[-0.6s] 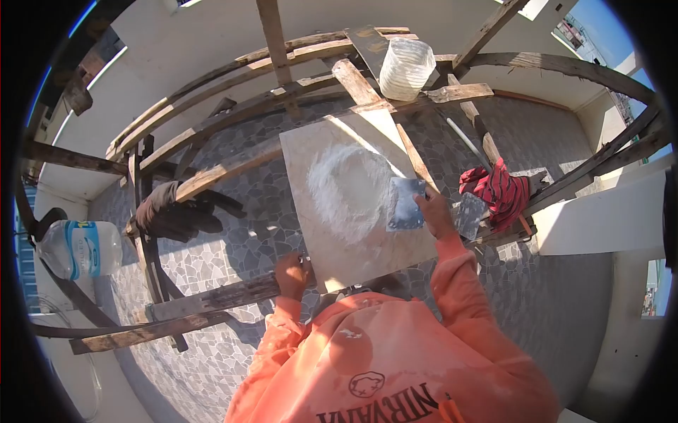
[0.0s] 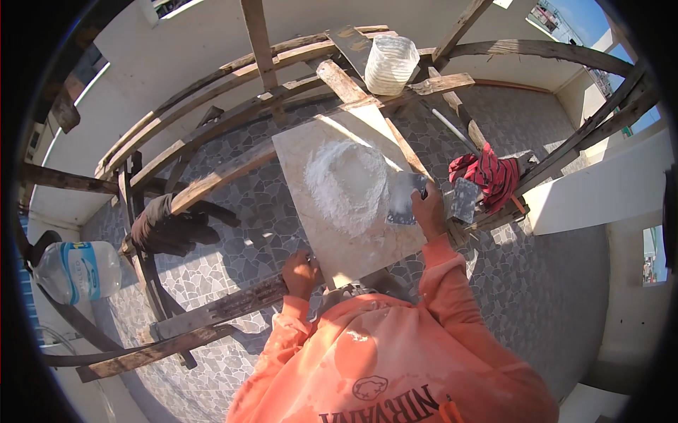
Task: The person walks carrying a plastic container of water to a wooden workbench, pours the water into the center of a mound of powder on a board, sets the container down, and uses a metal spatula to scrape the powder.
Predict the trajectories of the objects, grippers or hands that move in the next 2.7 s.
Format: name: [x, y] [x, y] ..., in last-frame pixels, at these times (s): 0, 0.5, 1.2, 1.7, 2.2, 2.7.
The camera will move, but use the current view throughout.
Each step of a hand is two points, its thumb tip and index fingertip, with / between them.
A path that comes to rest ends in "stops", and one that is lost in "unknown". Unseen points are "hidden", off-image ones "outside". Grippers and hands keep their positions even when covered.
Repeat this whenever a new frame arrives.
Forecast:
metal spatula: [404, 199] [408, 195] [396, 191] [416, 184] [403, 169] [408, 161]
right hand: [414, 190]/[420, 193] [414, 187]/[418, 185] [399, 182]/[405, 180] [424, 173]/[427, 171] [409, 158]/[410, 154] [413, 150]/[415, 143]

